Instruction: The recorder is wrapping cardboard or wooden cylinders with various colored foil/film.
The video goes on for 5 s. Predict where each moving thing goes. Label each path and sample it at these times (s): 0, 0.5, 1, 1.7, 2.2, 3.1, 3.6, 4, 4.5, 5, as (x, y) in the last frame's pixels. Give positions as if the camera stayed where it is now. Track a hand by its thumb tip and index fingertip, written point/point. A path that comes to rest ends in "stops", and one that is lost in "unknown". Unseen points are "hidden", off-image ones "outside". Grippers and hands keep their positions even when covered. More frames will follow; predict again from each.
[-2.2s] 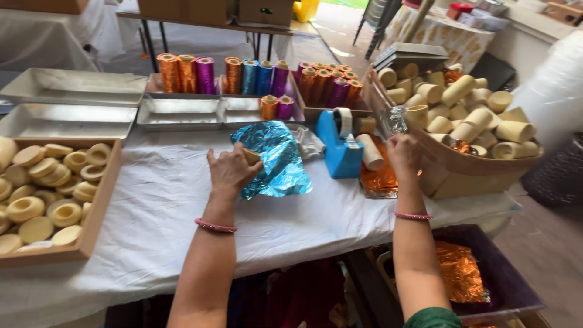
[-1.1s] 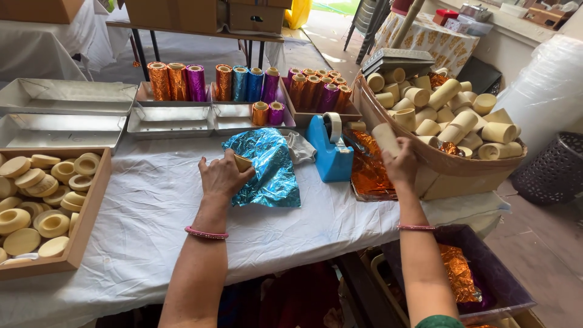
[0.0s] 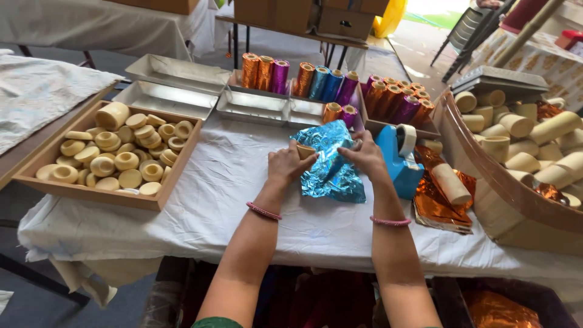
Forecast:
short beige cylinder: (305, 152) (302, 150) (298, 143) (330, 173) (317, 157) (295, 149) stops
blue foil sheet with silver back: (329, 162) (343, 157) (341, 170) (351, 179) (351, 179) (456, 176) (447, 184) (438, 198) (438, 196) (448, 201)
orange foil sheet with silver back: (439, 185) (439, 185) (439, 185) (444, 179) (378, 132) (319, 147) stops
left hand: (318, 154)/(296, 145) (318, 154)/(296, 146) (297, 133)/(298, 128) (342, 182)/(327, 163) (329, 157)/(322, 148) (300, 139)/(296, 138) (302, 140)/(296, 139) stops
right hand: (335, 150)/(351, 140) (355, 137)/(360, 128) (321, 151)/(315, 137) (462, 167)/(461, 170) (364, 154)/(363, 148) (460, 176)/(452, 165) (450, 197)/(476, 182) (449, 197)/(460, 186) (438, 196)/(460, 174) (449, 197)/(443, 178)

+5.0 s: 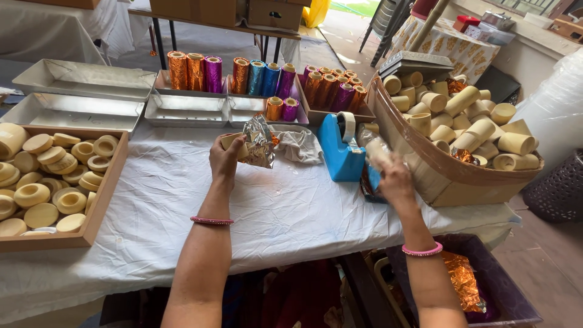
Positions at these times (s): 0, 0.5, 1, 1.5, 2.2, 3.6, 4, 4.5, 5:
short beige cylinder: (235, 146) (220, 141) (217, 140) (217, 136) (238, 152) (193, 142) (231, 159) (242, 156) (230, 169)
long beige cylinder: (380, 154) (388, 168) stops
orange foil sheet with silver back: (259, 142) (247, 133) (242, 133) (260, 134) (268, 166) (235, 177) (246, 183) stops
left hand: (243, 137)/(236, 136) (232, 133)/(220, 131) (224, 131)/(215, 130) (212, 128)/(213, 124) (240, 140)/(251, 139) (203, 141)/(183, 139) (240, 147)/(216, 134) (229, 145)/(227, 146) (209, 135)/(219, 134)
right hand: (386, 170)/(378, 154) (261, 145)/(265, 124) (252, 139)/(266, 113) (276, 133)/(271, 118) (270, 131)/(266, 120) (234, 198)/(238, 161) (228, 166)/(241, 125) (243, 168)/(245, 145) (234, 179)/(239, 160)

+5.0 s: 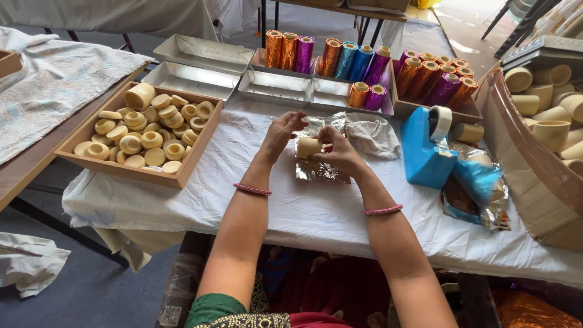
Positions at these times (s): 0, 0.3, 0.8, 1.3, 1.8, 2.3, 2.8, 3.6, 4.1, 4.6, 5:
orange foil sheet with silver back: (323, 153) (323, 153) (321, 138) (324, 142) (324, 143) (319, 142) (322, 144) (319, 143) (320, 146) stops
left hand: (296, 112)/(305, 113) (318, 144)/(319, 135) (320, 143)/(319, 137) (318, 146)/(318, 137) (320, 143)/(317, 139) (321, 141)/(320, 139) (320, 139)/(319, 141) (318, 131)/(313, 131) (321, 156)/(318, 140) (314, 160)/(316, 143) (318, 153)/(319, 137)
right hand: (311, 158)/(319, 140) (317, 155)/(322, 137) (328, 165)/(322, 156) (326, 141)/(330, 129) (340, 127)/(340, 124) (320, 152)/(325, 138) (324, 152)/(325, 131) (323, 149)/(324, 135) (324, 153)/(328, 131) (322, 160)/(323, 141) (324, 148)/(325, 141)

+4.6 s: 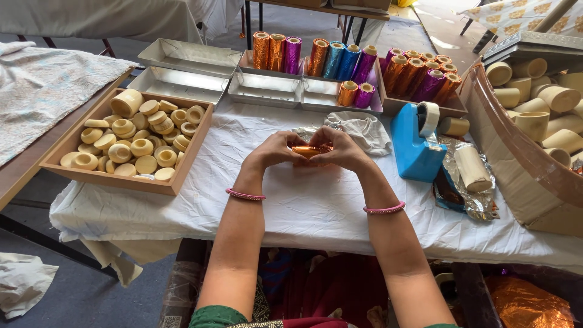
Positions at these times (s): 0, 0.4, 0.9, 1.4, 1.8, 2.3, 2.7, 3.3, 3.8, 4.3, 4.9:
left hand: (303, 162)/(304, 145) (307, 155)/(307, 138) (308, 154)/(305, 146) (310, 147)/(301, 151) (311, 146)/(303, 134) (308, 141)/(298, 138) (305, 156)/(303, 132) (308, 152)/(299, 134) (298, 147)/(301, 131) (304, 148)/(300, 131) (302, 158)/(304, 131)
right hand: (311, 162)/(312, 143) (312, 150)/(314, 142) (314, 144)/(312, 147) (316, 157)/(318, 145) (316, 148)/(314, 140) (314, 153)/(315, 139) (311, 148)/(313, 136) (313, 148)/(313, 139) (314, 149)/(310, 134) (312, 147)/(310, 133) (311, 138)/(312, 134)

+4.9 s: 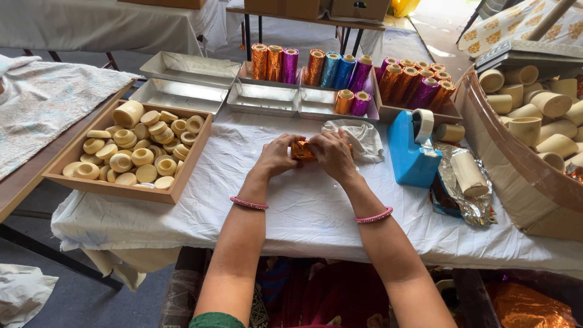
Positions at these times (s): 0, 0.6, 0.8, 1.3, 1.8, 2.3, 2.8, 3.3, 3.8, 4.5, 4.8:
orange foil sheet with silver back: (304, 150) (309, 150) (309, 148) (308, 148) (309, 148) (316, 142) (312, 142) stops
left hand: (302, 166)/(303, 140) (300, 157)/(297, 126) (301, 158)/(298, 126) (299, 159)/(299, 130) stops
right hand: (310, 146)/(311, 142) (312, 163)/(307, 133) (311, 161)/(308, 136) (314, 162)/(309, 136) (317, 156)/(311, 135) (315, 145)/(336, 129) (315, 151)/(323, 136) stops

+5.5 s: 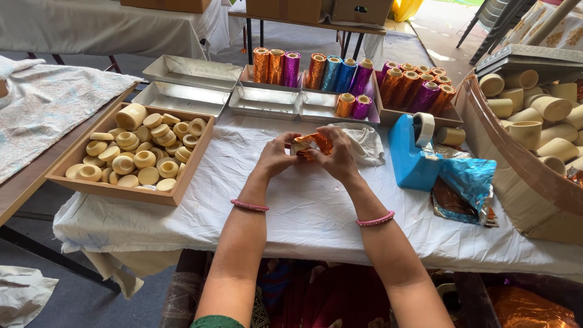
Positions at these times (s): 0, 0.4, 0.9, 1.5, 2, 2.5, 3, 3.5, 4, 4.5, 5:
orange foil sheet with silver back: (311, 145) (311, 144) (309, 145) (308, 147) (308, 146) (313, 140) (321, 134) (316, 150) stops
right hand: (311, 148)/(319, 129) (307, 157)/(320, 125) (308, 154)/(317, 133) (313, 145)/(314, 143) (319, 145)/(321, 143) (300, 159)/(312, 162) (318, 149)/(348, 108) (317, 160)/(318, 147) (312, 157)/(316, 145) (311, 158)/(312, 149) (315, 160)/(317, 153)

